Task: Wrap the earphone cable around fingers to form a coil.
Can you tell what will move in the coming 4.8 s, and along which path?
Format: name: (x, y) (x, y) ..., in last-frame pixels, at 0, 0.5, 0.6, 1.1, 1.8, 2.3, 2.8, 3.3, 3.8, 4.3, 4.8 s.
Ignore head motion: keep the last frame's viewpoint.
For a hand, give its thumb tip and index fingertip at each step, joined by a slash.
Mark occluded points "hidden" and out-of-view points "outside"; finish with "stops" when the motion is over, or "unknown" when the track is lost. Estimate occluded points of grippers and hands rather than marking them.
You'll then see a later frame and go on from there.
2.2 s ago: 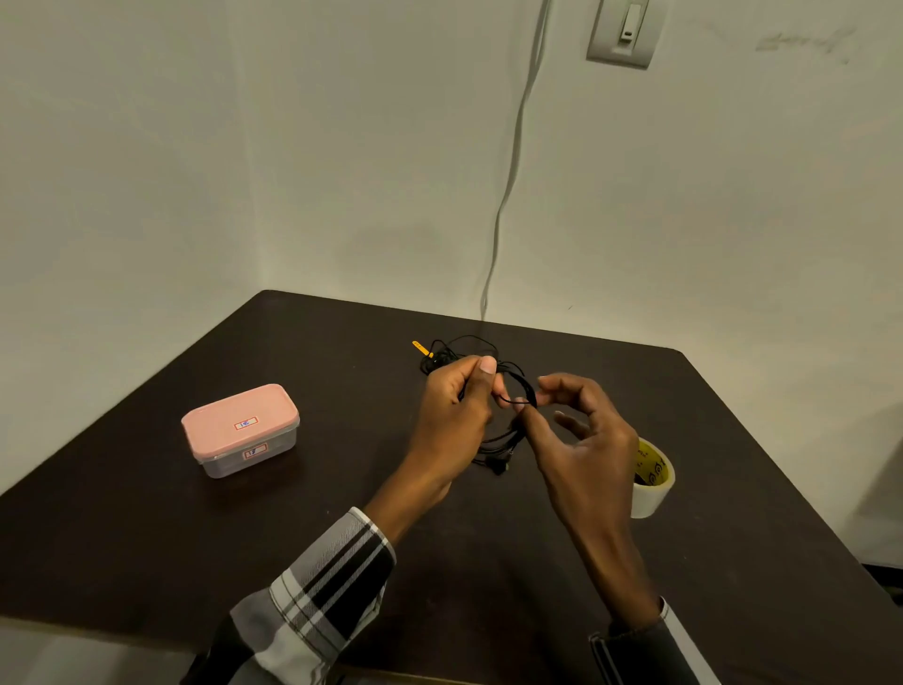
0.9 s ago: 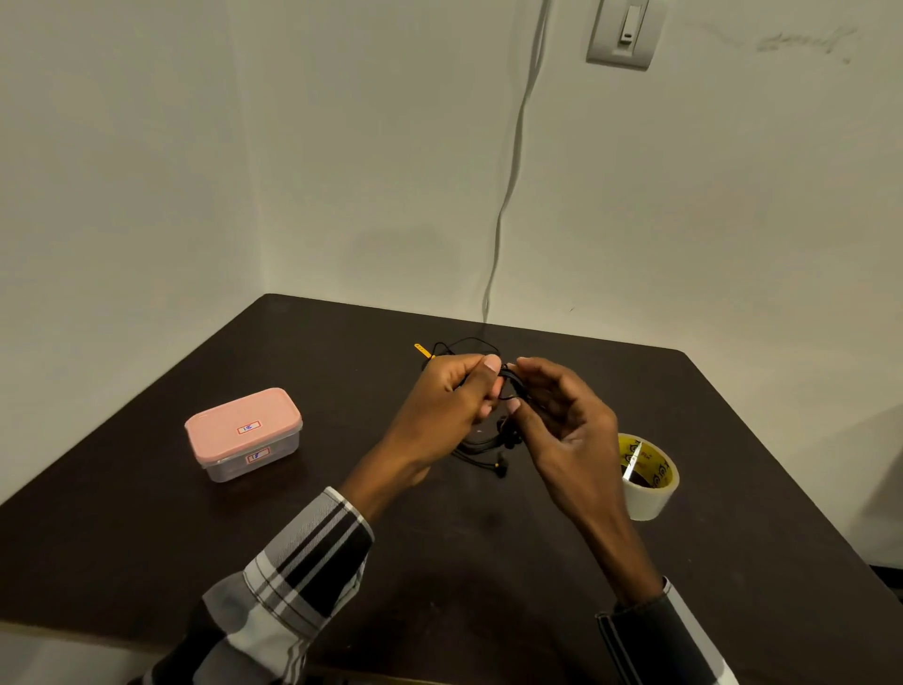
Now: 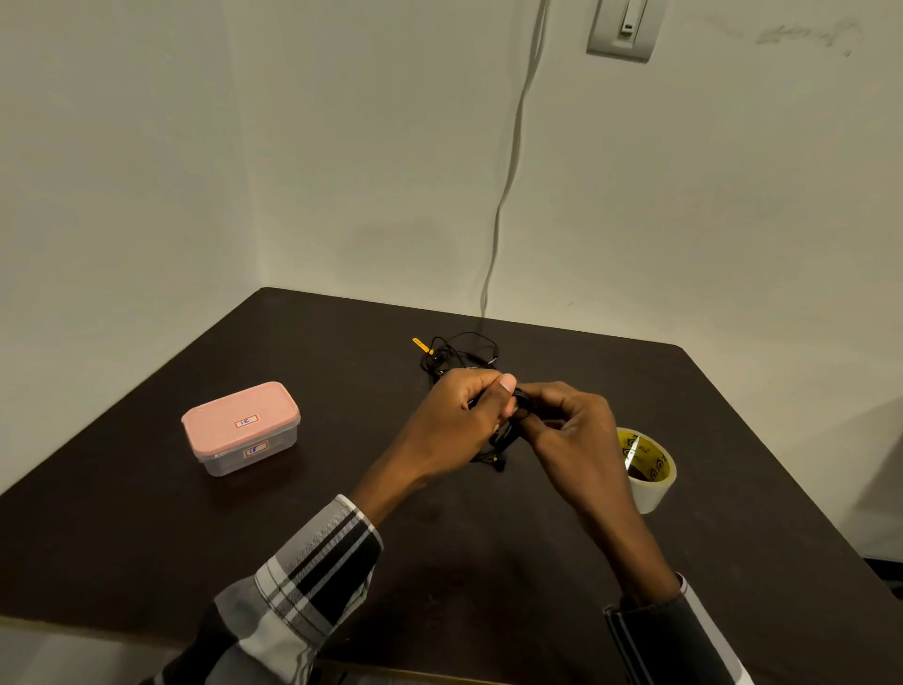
black earphones with gold accents: (508, 421) (499, 429) (499, 431) (507, 429) (502, 427) (489, 410) (485, 399) (485, 398) (478, 378) (462, 367) (468, 369)
left hand: (509, 374)/(504, 420) (499, 371)/(496, 416) (503, 373)/(496, 415) (512, 380)/(500, 417) (495, 375)/(484, 410) (481, 372)/(469, 408) (481, 356)/(467, 392) (477, 365)/(462, 388) (468, 340)/(465, 374) (445, 322)/(442, 360) (449, 314)/(462, 352)
right hand: (512, 407)/(500, 386) (500, 424)/(495, 420) (504, 425)/(506, 427) (505, 423)/(516, 400) (524, 434)/(517, 397) (508, 399)/(506, 404) (517, 375)/(519, 383) (517, 394)/(503, 367) (504, 380)/(493, 377) (505, 390)/(506, 412) (498, 393)/(492, 362)

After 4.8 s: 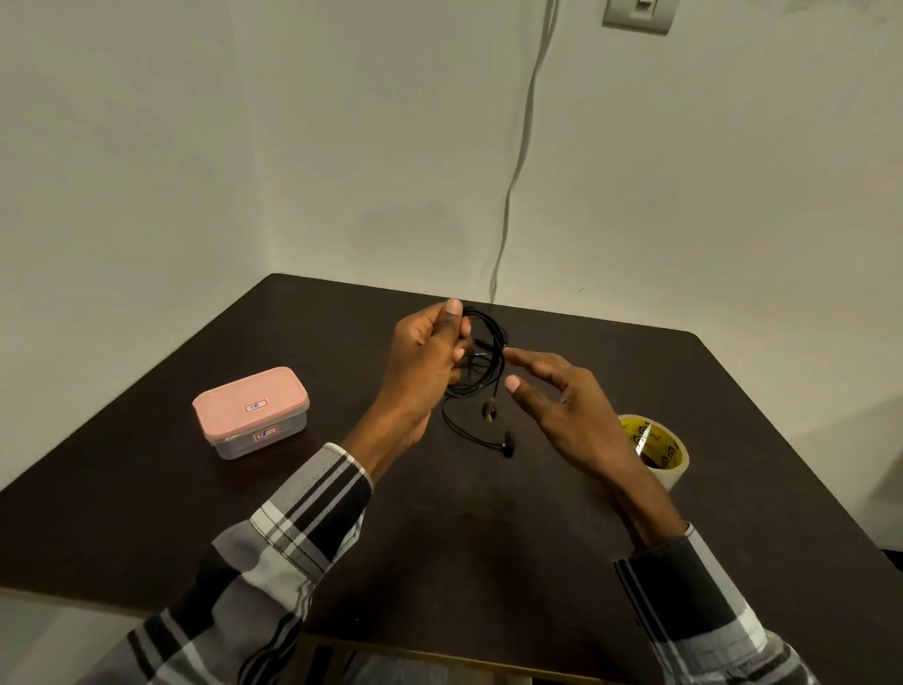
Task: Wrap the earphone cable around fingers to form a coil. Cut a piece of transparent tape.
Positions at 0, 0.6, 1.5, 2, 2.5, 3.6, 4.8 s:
black earphones with gold accents: (477, 353) (488, 363) (456, 495) (454, 496) (472, 496) stops
roll of transparent tape: (655, 452) (655, 452) (655, 452) (655, 452) (655, 452) (622, 449) (590, 425)
left hand: (458, 298)/(470, 336) (454, 323)/(476, 340) (430, 465)/(419, 465) (420, 466)/(421, 468) (464, 408)/(458, 415) (571, 428)/(596, 408) (555, 393)/(565, 385)
right hand: (507, 378)/(501, 347) (523, 365)/(519, 343) (481, 475)/(489, 490) (475, 470)/(491, 483) (618, 385)/(619, 405) (625, 476)/(623, 461) (606, 454)/(612, 444)

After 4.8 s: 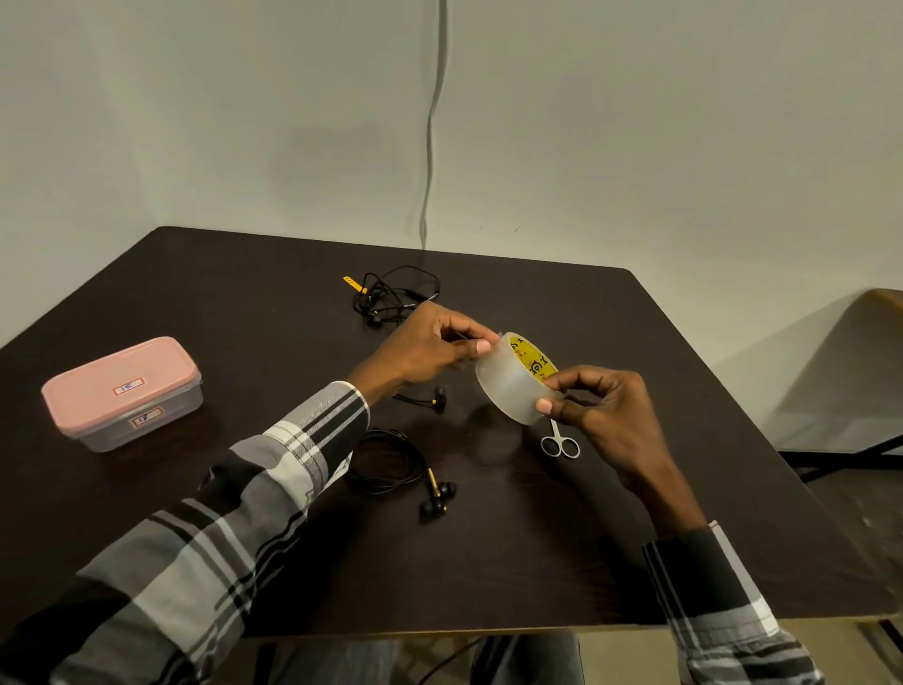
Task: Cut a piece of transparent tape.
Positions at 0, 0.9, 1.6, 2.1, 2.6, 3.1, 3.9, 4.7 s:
roll of transparent tape: (516, 379) (510, 376) (501, 381) (504, 379) (498, 390) (500, 392) (505, 399) (503, 400)
small metal scissors: (557, 436) (557, 436) (557, 436) (555, 427) (561, 428) (555, 416) (561, 336) (529, 345)
left hand: (483, 345)/(494, 336) (482, 341)/(486, 332) (486, 323)/(479, 319) (505, 342)/(496, 325) (502, 344)/(489, 327) (501, 344)/(490, 327) (527, 343)/(507, 332) (522, 344)/(495, 329)
right hand: (537, 405)/(543, 395) (532, 393)/(537, 387) (527, 396)/(528, 390) (544, 432)/(579, 432) (540, 440)/(577, 434) (536, 426)/(568, 437) (588, 344)/(584, 330) (533, 354)/(527, 354)

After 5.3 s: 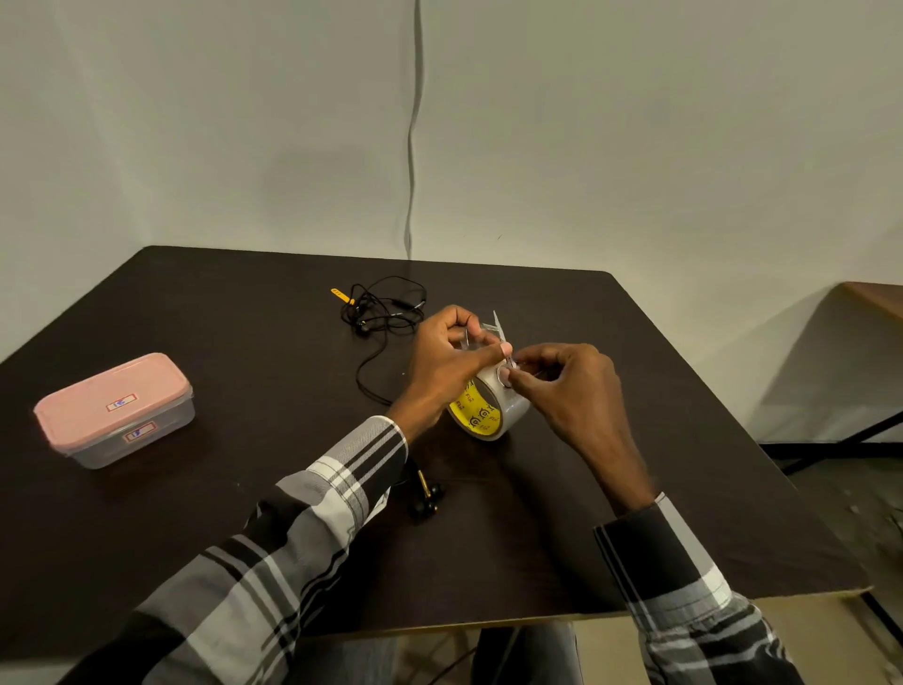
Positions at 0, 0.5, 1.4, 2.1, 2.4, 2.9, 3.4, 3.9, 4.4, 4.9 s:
roll of transparent tape: (488, 404) (492, 401) (491, 392) (500, 416) (488, 407) (489, 403) (484, 400) (481, 413) (483, 411) (479, 424)
small metal scissors: (504, 347) (513, 346) (538, 353) (538, 357) (555, 374) (560, 368) (550, 363) (545, 361) (550, 362) (537, 366)
left hand: (506, 350)/(478, 337) (516, 352)/(489, 340) (501, 328)/(490, 330) (507, 335)/(499, 334) (509, 340)/(490, 340) (509, 339)/(492, 339) (505, 336)/(487, 334) (502, 339)/(486, 335) (497, 330)/(475, 328) (499, 344)/(483, 342)
right hand: (504, 366)/(510, 359) (514, 372)/(511, 359) (502, 372)/(516, 367) (513, 368)/(527, 378) (540, 404)/(559, 382) (560, 402)/(571, 370) (554, 396)/(560, 361) (558, 391)/(561, 364) (560, 401)/(566, 365) (547, 400)/(550, 369)

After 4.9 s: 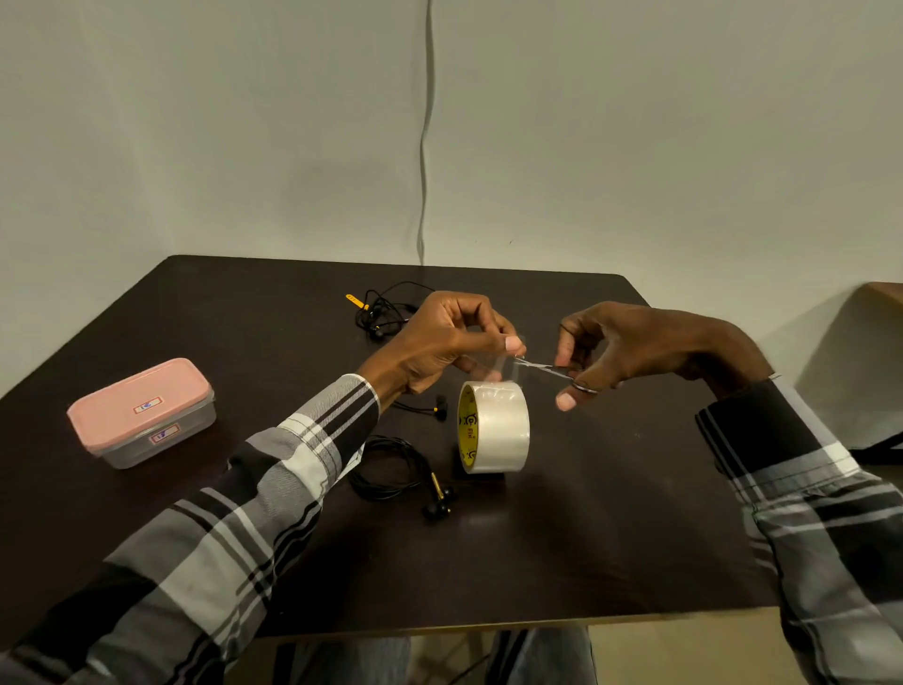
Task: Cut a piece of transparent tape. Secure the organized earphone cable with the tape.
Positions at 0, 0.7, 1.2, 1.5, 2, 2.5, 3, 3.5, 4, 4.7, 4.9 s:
roll of transparent tape: (492, 427) (501, 438) (505, 435) (509, 427) (498, 425) (501, 426) (488, 416) (534, 427) stops
small metal scissors: (549, 369) (545, 377) (546, 382) (543, 383) (535, 394) (561, 382) (518, 385) (542, 393) (538, 378) (536, 392) (536, 397)
piece of transparent tape: hidden hidden hidden (513, 336) (511, 301) (473, 322) (439, 316) (470, 340) (482, 351) (420, 368) (402, 377)
left hand: (511, 348)/(495, 345) (525, 356)/(504, 353) (518, 345)/(505, 341) (509, 337)/(509, 332) (508, 310)/(503, 303) (512, 411)/(472, 313) (464, 376)/(436, 313) (498, 414)/(471, 329) (474, 367)/(477, 347) (408, 375)/(413, 367) (386, 383)/(391, 377)
right hand: (560, 403)/(563, 372) (561, 404)/(561, 380) (555, 412)/(562, 388) (548, 410)/(556, 389) (539, 419)/(549, 396) (554, 412)/(562, 395) (487, 407)/(509, 400) (530, 409)/(551, 409) (549, 401)/(557, 386) (430, 367)/(442, 356) (410, 374)/(440, 345)

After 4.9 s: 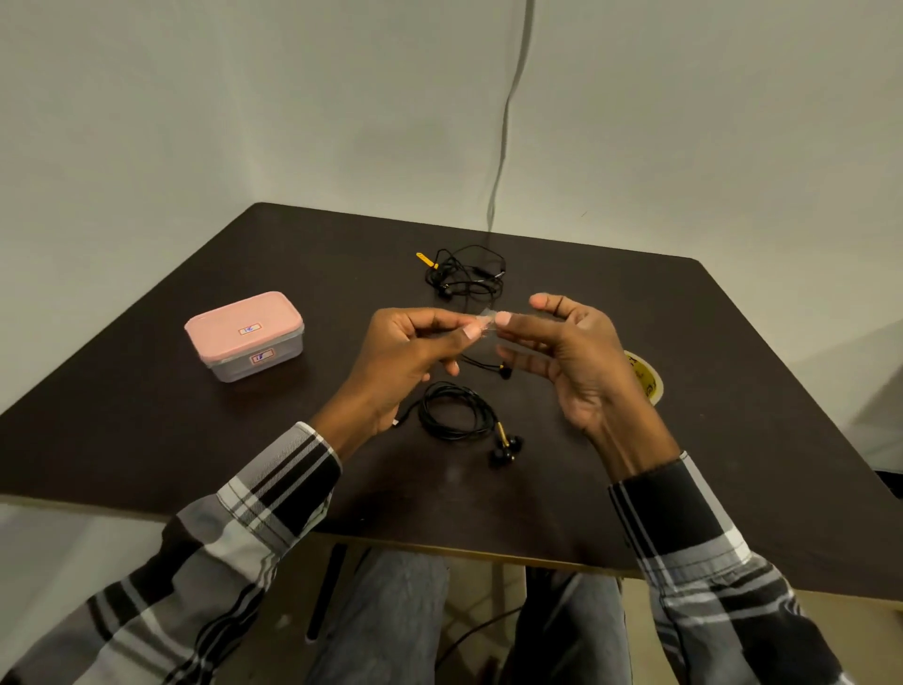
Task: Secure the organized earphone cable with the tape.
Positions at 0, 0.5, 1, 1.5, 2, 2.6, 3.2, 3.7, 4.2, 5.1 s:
black earphones with gold accents: (456, 412) (459, 413) (460, 414) (456, 393) (469, 393) (469, 384) (480, 383) (484, 385) (482, 382) (480, 397)
piece of transparent tape: (488, 323) (480, 368) (467, 389) (472, 351) (485, 357) (480, 352) (492, 344) (487, 346) (482, 356) (481, 369)
left hand: (473, 328)/(476, 324) (453, 377)/(444, 354) (452, 386)/(453, 382) (457, 365)/(465, 368) (468, 365)/(479, 362) (466, 356)/(475, 349) (474, 359)/(476, 335) (477, 358)/(484, 335) (468, 359)/(474, 353) (473, 373)/(480, 393)
right hand: (498, 321)/(527, 298) (489, 360)/(518, 335) (470, 396)/(494, 366) (470, 371)/(491, 342) (472, 364)/(504, 318) (485, 361)/(489, 340) (493, 356)/(507, 347) (493, 359)/(491, 342) (489, 365)/(483, 356) (481, 380)/(483, 362)

